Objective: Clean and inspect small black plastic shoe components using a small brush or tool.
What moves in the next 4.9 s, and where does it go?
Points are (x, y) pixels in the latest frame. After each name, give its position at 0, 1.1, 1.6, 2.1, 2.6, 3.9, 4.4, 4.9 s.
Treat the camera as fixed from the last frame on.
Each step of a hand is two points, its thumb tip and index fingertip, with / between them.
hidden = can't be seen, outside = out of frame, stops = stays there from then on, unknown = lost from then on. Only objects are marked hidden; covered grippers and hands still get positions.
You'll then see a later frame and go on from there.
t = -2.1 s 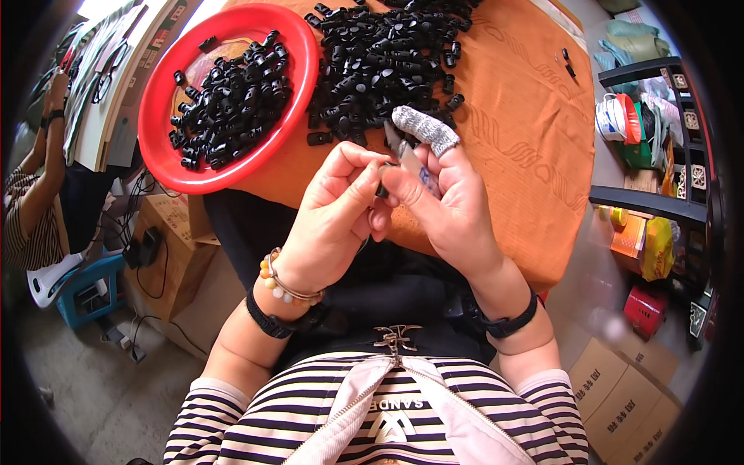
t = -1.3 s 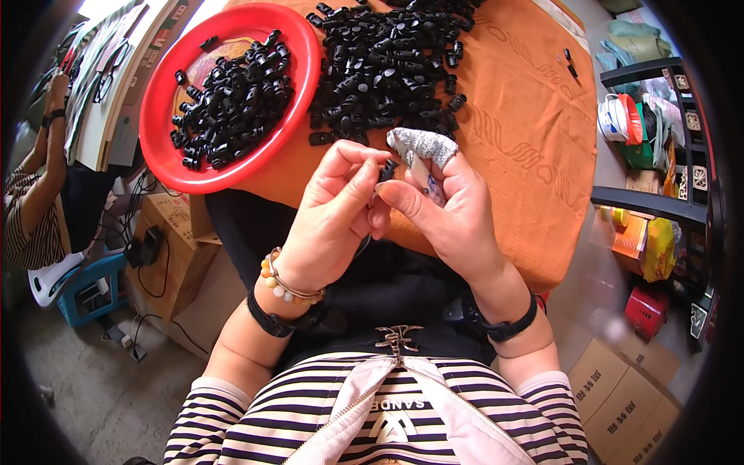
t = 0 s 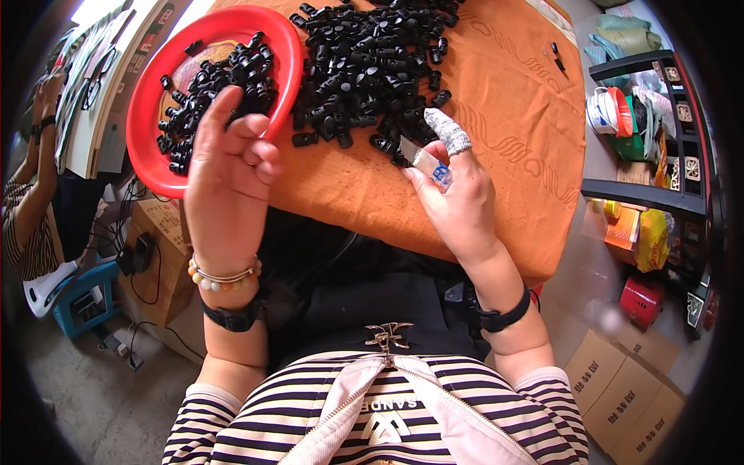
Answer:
small utility knife with wrapped handle: (427, 164) (435, 170) (422, 177) (408, 164) (384, 190) (384, 194) (384, 193) (398, 163)
small black plastic part: hidden (399, 176) (385, 185) (349, 164) (351, 163) (354, 164) (354, 164) (352, 170)
left hand: (205, 132)/(228, 89) (361, 174)/(374, 159) (369, 172)/(387, 172) (333, 151)/(362, 150) (330, 149)/(348, 143) (335, 155)/(345, 151) (331, 157)/(345, 150) (335, 156)/(353, 150)
right hand: (415, 172)/(433, 125) (413, 185)/(422, 132) (399, 193)/(401, 140) (400, 183)/(400, 134) (379, 202)/(375, 162) (381, 206)/(376, 168) (380, 204)/(372, 167) (395, 179)/(387, 143)

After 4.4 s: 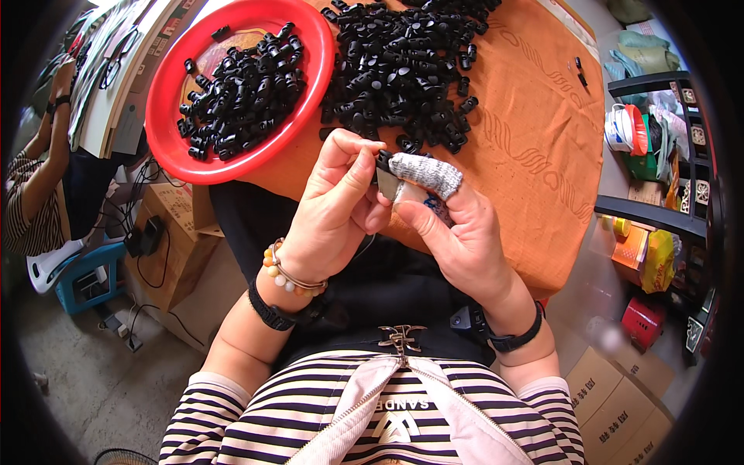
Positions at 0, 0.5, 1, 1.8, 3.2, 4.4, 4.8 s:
small utility knife with wrapped handle: (410, 194) (427, 166) (426, 164) (436, 167) (412, 200) (418, 190) (412, 198)
small black plastic part: (382, 163) (380, 169) (393, 176) hidden hidden hidden hidden
left hand: (360, 154)/(374, 149) (364, 153)/(382, 149) (375, 160)/(392, 154) (237, 120)/(240, 86) (368, 157)/(385, 152) stops
right hand: (406, 204)/(400, 168) (423, 181)/(417, 145) (407, 167)/(407, 129) (422, 178)/(443, 126) (406, 208)/(416, 159) (407, 204)/(411, 169) (407, 207)/(411, 169)

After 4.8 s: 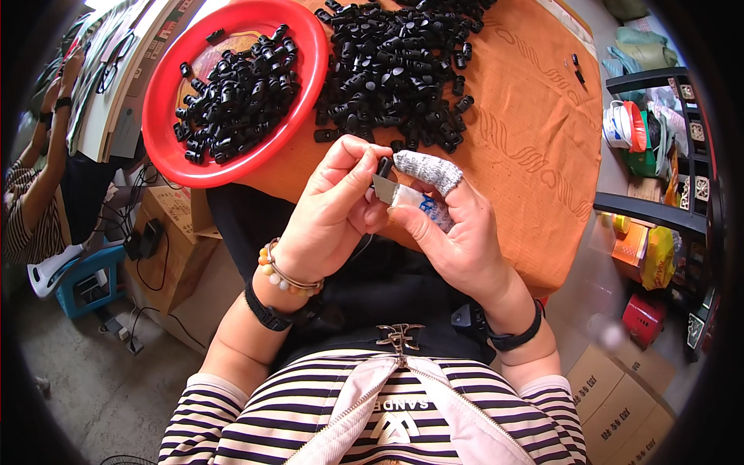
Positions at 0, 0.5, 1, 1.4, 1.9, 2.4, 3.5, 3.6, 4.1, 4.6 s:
small utility knife with wrapped handle: (408, 199) (408, 197) (420, 181) (421, 175) (477, 144) (421, 162) (424, 162) (422, 171) (419, 187) (423, 185)
small black plastic part: (382, 170) (381, 168) (385, 184) (388, 180) (342, 150) hidden (301, 65) stops
small black plastic part: hidden hidden hidden hidden hidden hidden (393, 156) (391, 162) (392, 179) (367, 165)
left hand: (366, 155)/(381, 154) (364, 156)/(380, 155) (369, 159)/(385, 161) (373, 160)/(390, 165) (319, 135)/(343, 126) (224, 119)/(244, 90) (362, 158)/(370, 148) (372, 159)/(379, 152) (378, 166)/(389, 161) (352, 154)/(372, 146)
right hand: (403, 207)/(406, 170) (402, 209)/(404, 170) (411, 192)/(412, 158) (412, 181)/(420, 134) (456, 149)/(465, 114) (407, 168)/(430, 122) (404, 168)/(425, 118) (402, 177)/(425, 117) (400, 193)/(415, 133) (404, 194)/(415, 136)

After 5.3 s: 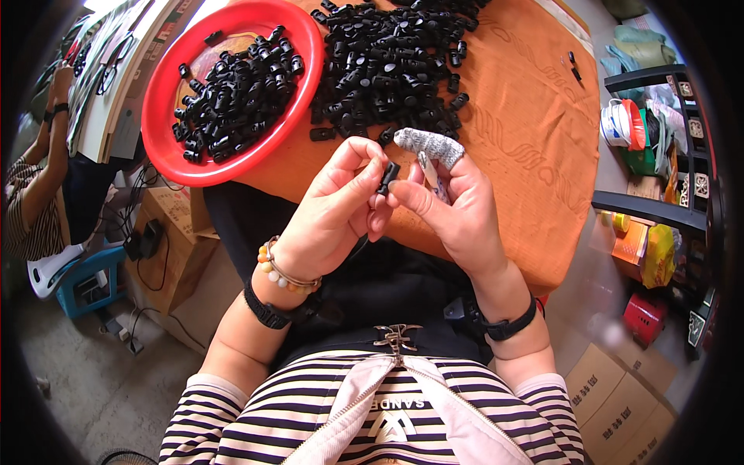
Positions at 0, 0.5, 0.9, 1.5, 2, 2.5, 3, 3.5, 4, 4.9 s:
small utility knife with wrapped handle: (430, 174) (421, 171) (411, 189) (403, 195) (405, 195) (404, 197) (417, 168) (410, 164) (400, 195) (401, 193)
small black plastic part: (387, 178) (389, 183) (368, 170) (374, 166) (378, 166) (377, 168) (379, 176) (382, 181) (369, 166) (373, 165)
left hand: (370, 162)/(380, 160) (377, 165)/(396, 171) (355, 156)/(375, 156) (360, 155)/(373, 152) (361, 156)/(377, 152) (361, 156)/(371, 163) (365, 159)/(383, 163) (370, 162)/(388, 162) (353, 151)/(369, 158) (355, 152)/(373, 151)
right hand: (402, 188)/(405, 146) (402, 181)/(390, 158) (403, 198)/(401, 154) (394, 203)/(396, 162) (397, 205)/(399, 165) (397, 208)/(399, 166) (409, 183)/(416, 136) (394, 170)/(396, 135) (392, 204)/(392, 159) (396, 201)/(395, 158)

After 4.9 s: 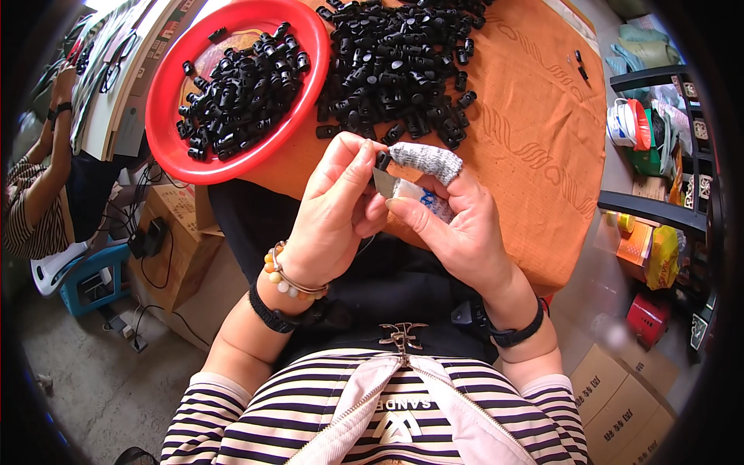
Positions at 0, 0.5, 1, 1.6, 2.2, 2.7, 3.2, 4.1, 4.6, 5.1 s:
small utility knife with wrapped handle: (409, 192) (409, 194) (421, 167) (471, 144) (478, 116) (490, 131) (432, 146) (400, 163) stops
small black plastic part: (381, 163) (381, 164) (381, 170) (317, 130) hidden hidden hidden hidden hidden hidden
small black plastic part: hidden hidden hidden hidden hidden (462, 132) (380, 141) (370, 134) stops
left hand: (362, 150)/(381, 149) (365, 152)/(381, 150) (362, 152)/(386, 154) (290, 120)/(322, 113) (299, 106)/(325, 86) (389, 134)/(404, 124) (368, 126)/(392, 130) (355, 118)/(368, 126) (355, 122)/(365, 130) (354, 120)/(369, 122)
right hand: (404, 200)/(403, 157) (402, 203)/(402, 160) (414, 184)/(412, 149) (444, 147)/(453, 111) (469, 124)/(486, 89) (468, 139)/(490, 91) (406, 157)/(423, 103) (393, 175)/(392, 137) stops

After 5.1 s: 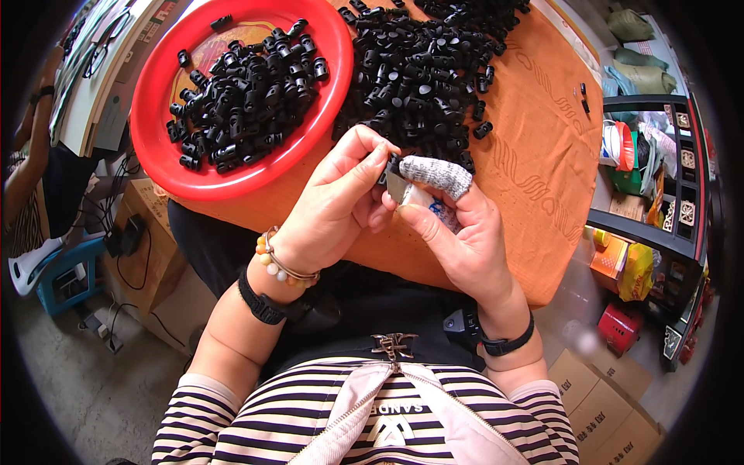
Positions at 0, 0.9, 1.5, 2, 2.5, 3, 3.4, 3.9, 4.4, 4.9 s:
small utility knife with wrapped handle: (418, 198) (424, 168) (436, 161) (507, 144) (496, 134) (465, 185) (437, 196) (418, 187) stops
small black plastic part: (391, 167) (395, 177) (389, 177) (306, 97) hidden hidden hidden hidden hidden hidden
small black plastic part: hidden hidden hidden hidden (481, 131) (433, 166) (402, 174) (383, 156) stops
left hand: (377, 146)/(392, 149) (381, 153)/(392, 163) (379, 153)/(392, 161) (295, 121)/(296, 82) (343, 144)/(366, 114) (395, 170)/(409, 167) (387, 159)/(401, 156) (364, 142)/(382, 137) (367, 149)/(381, 141) (368, 154)/(381, 142)
right hand: (410, 209)/(412, 169) (403, 180)/(414, 128) (407, 170)/(416, 127) (484, 147)/(498, 118) (483, 138)/(502, 105) (441, 190)/(470, 119) (409, 201)/(430, 129) (414, 199)/(417, 149) (409, 201)/(411, 160) (410, 201)/(409, 162)

